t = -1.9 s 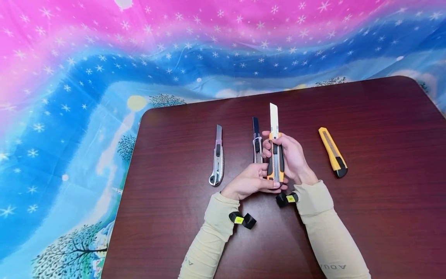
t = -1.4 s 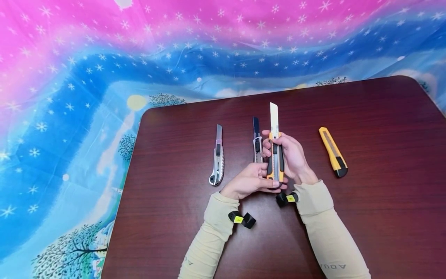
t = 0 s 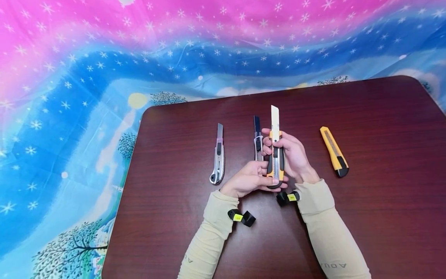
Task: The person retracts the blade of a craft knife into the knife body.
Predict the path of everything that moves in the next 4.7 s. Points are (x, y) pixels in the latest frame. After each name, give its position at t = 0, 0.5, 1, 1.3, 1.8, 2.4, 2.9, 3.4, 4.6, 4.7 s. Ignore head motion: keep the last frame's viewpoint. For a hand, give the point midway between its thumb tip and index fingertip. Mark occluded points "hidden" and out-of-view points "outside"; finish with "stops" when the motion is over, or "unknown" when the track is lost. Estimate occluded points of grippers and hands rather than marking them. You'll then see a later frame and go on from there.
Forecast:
orange and black craft knife: (276, 153) (275, 151) (270, 146) stops
left hand: (285, 178) (284, 175) (278, 167) stops

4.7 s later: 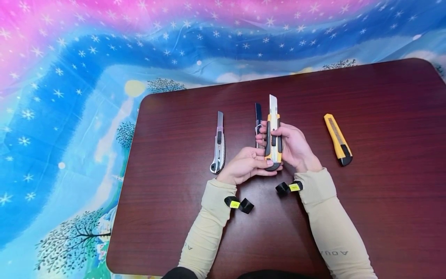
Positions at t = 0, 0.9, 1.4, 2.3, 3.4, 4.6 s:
orange and black craft knife: (275, 137) (274, 136) (273, 135) (274, 132) (268, 130) (267, 129)
left hand: (279, 160) (279, 159) (278, 157) (277, 153) (272, 148) (270, 149)
right hand: (269, 129) (269, 128) (268, 128) (270, 123) (274, 117) (274, 116)

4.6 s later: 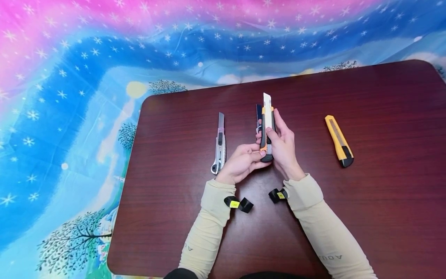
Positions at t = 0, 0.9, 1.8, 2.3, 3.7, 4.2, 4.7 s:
orange and black craft knife: (268, 130) (267, 130) (265, 130) (267, 130) (312, 139) (304, 141) (300, 142)
right hand: (275, 117) (273, 118) (272, 122) (271, 121) (314, 133) (305, 140) (302, 140)

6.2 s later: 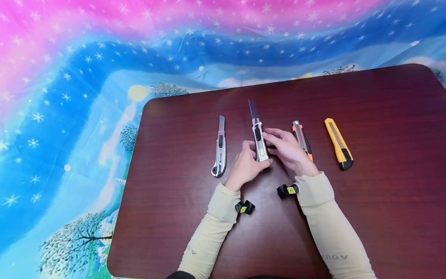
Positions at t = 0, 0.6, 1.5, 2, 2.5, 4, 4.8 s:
left hand: (266, 153) (272, 163) (275, 165) (273, 163) (271, 161) (270, 157) (267, 153)
right hand: (266, 133) (258, 129) (257, 131) (257, 131) (256, 129) (258, 125) (256, 125)

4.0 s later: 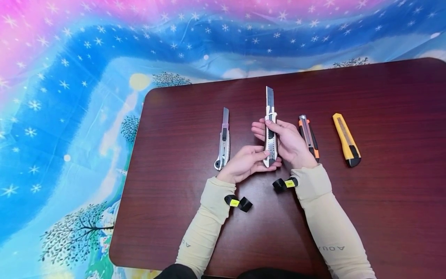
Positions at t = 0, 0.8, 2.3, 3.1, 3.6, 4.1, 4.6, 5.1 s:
silver craft knife with dark blade: (270, 134) (268, 133) (265, 132) (264, 131) stops
left hand: (276, 153) (273, 149) (271, 148) (269, 146) (268, 145) (266, 144) stops

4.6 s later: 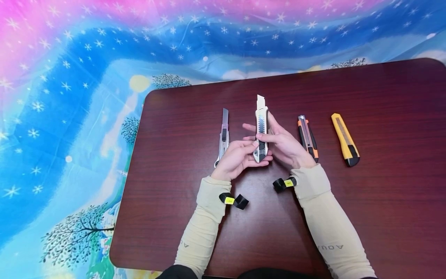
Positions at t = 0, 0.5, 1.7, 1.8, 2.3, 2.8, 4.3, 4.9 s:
right hand: (260, 119) (259, 120) (259, 122) (260, 121) (259, 123) (258, 124) (267, 128) (267, 136)

